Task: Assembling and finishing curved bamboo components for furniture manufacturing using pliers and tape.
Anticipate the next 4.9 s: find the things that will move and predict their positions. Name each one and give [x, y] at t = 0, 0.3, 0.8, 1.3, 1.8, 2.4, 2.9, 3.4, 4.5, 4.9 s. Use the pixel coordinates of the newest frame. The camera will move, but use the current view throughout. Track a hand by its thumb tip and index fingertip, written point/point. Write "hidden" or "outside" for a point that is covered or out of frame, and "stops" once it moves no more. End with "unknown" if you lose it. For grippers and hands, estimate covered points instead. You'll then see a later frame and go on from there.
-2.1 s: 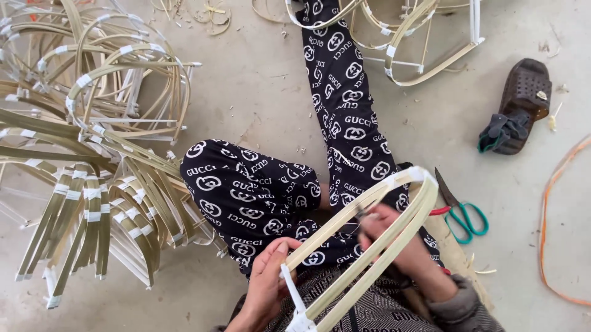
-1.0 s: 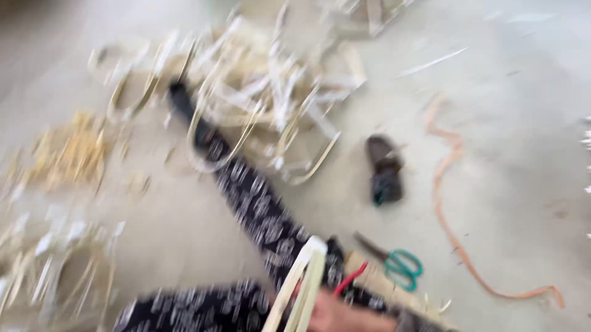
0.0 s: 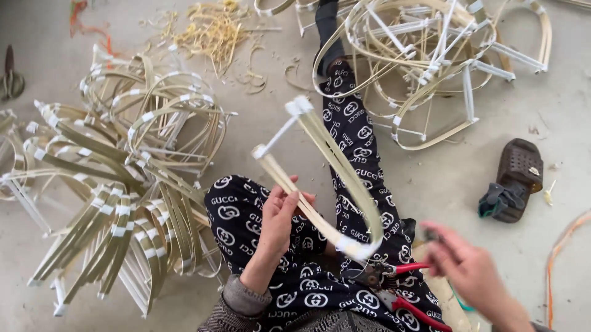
U-shaped bamboo frame with white crossbars: [323, 180] [291, 233] [337, 213] outside outside hidden hidden hidden hidden hidden
U-shaped bamboo frame with white crossbars and tape bands: hidden hidden hidden hidden [91, 229] [318, 207] [308, 197] [306, 225] [340, 284] [303, 230]
red-handled pruning shears: [386, 279] [386, 279] [386, 279] [386, 279] [386, 279] [386, 279] [386, 279] [386, 279] [375, 248] [384, 221]
small dark knife blade: [429, 235] [429, 219] hidden hidden hidden hidden hidden hidden hidden hidden
left hand: [293, 192]/[299, 179] [313, 204]/[320, 188] [294, 207]/[295, 189] [181, 186]/[168, 174] [91, 243]/[48, 229] [262, 284]/[264, 239] [245, 224]/[234, 196] [258, 174]/[260, 157] [339, 253]/[351, 241] [253, 191]/[248, 164]
right hand: [429, 251]/[417, 226] [429, 225]/[429, 229] [394, 231]/[378, 211] [414, 83]/[417, 59] [359, 189]/[352, 165] [335, 192]/[324, 181] [345, 196]/[334, 185] [335, 281]/[334, 260] [401, 250]/[391, 224] [360, 251]/[358, 222]

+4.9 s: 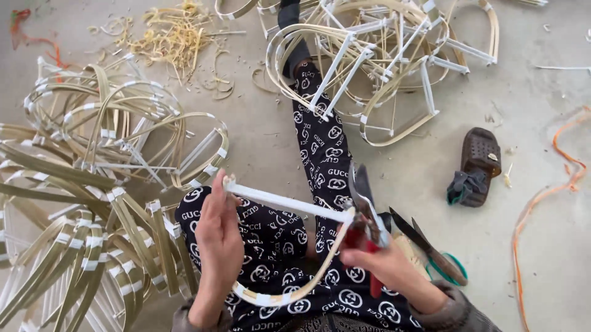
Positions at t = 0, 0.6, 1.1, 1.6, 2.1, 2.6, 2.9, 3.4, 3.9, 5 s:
U-shaped bamboo frame with white crossbars and tape bands: [286, 240] [315, 286] [318, 293] [313, 289] [314, 294] [314, 298] [312, 300] [315, 303] [290, 290] [356, 203]
red-handled pruning shears: [367, 224] [357, 228] [357, 248] [394, 238] [359, 257] [360, 263] [359, 267] [357, 263] [361, 246] [386, 282]
left hand: [232, 203]/[224, 175] [328, 245]/[334, 234] [320, 255]/[331, 245] [318, 249]/[330, 241] [317, 252]/[328, 237] [322, 258]/[333, 247] [322, 261]/[333, 251] [323, 263]/[335, 254] [296, 241]/[302, 226] [300, 263]/[295, 216]
right hand: [346, 257]/[341, 227] [340, 255]/[337, 227] [375, 252]/[365, 218] [382, 239]/[374, 206] [376, 276]/[353, 227] [372, 284]/[352, 233] [368, 290]/[351, 239] [362, 276]/[347, 237] [358, 257]/[362, 240] [400, 223]/[389, 203]

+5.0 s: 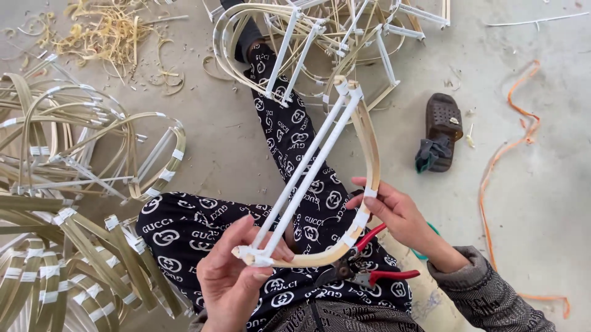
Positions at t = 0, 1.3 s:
U-shaped bamboo frame with white crossbars and tape bands: [319, 189] [286, 230]
left hand: [260, 268]/[250, 217] [280, 245]/[297, 246]
right hand: [368, 199]/[355, 181] [378, 205]/[383, 191]

